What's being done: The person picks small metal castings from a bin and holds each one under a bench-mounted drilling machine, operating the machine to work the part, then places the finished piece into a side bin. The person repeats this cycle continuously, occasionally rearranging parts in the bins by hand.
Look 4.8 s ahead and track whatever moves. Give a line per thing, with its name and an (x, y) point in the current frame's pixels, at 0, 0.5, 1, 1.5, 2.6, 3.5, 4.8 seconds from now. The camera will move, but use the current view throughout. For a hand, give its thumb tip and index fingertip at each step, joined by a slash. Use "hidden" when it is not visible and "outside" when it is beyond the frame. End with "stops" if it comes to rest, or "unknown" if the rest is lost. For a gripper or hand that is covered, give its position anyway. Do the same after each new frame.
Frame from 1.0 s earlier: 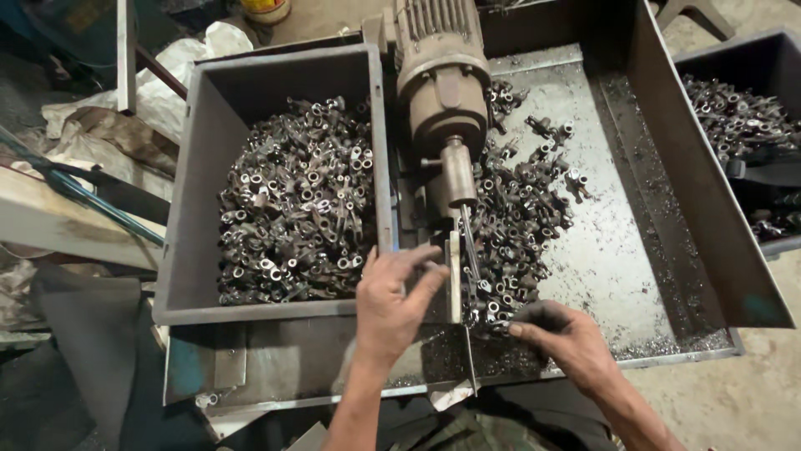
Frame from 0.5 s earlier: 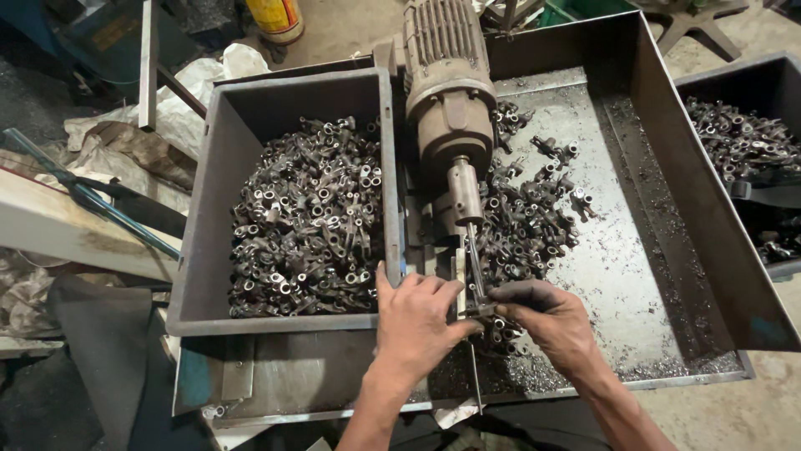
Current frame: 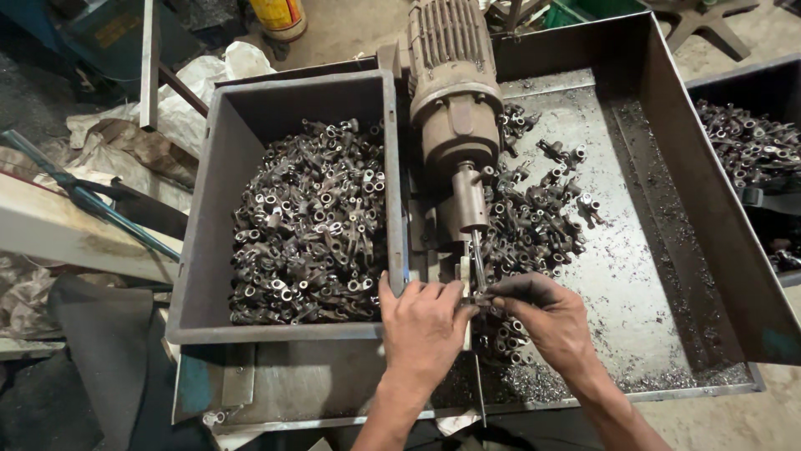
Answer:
small dark metal casting: (481, 301) (480, 290) (477, 318) hidden hidden hidden hidden
small dark metal casting: hidden hidden hidden (527, 357) (483, 293) (479, 285) hidden
left hand: (472, 309)/(459, 286) (470, 304)/(466, 285) (457, 325)/(457, 310) (443, 295)/(436, 279) (470, 305)/(458, 299) (464, 301)/(464, 286) (392, 271)/(389, 253)
right hand: (503, 300)/(498, 288) (503, 291)/(498, 277) (515, 357)/(512, 330) (531, 369)/(534, 352) (504, 303)/(504, 290) (502, 290)/(503, 273) (517, 381)/(517, 360)

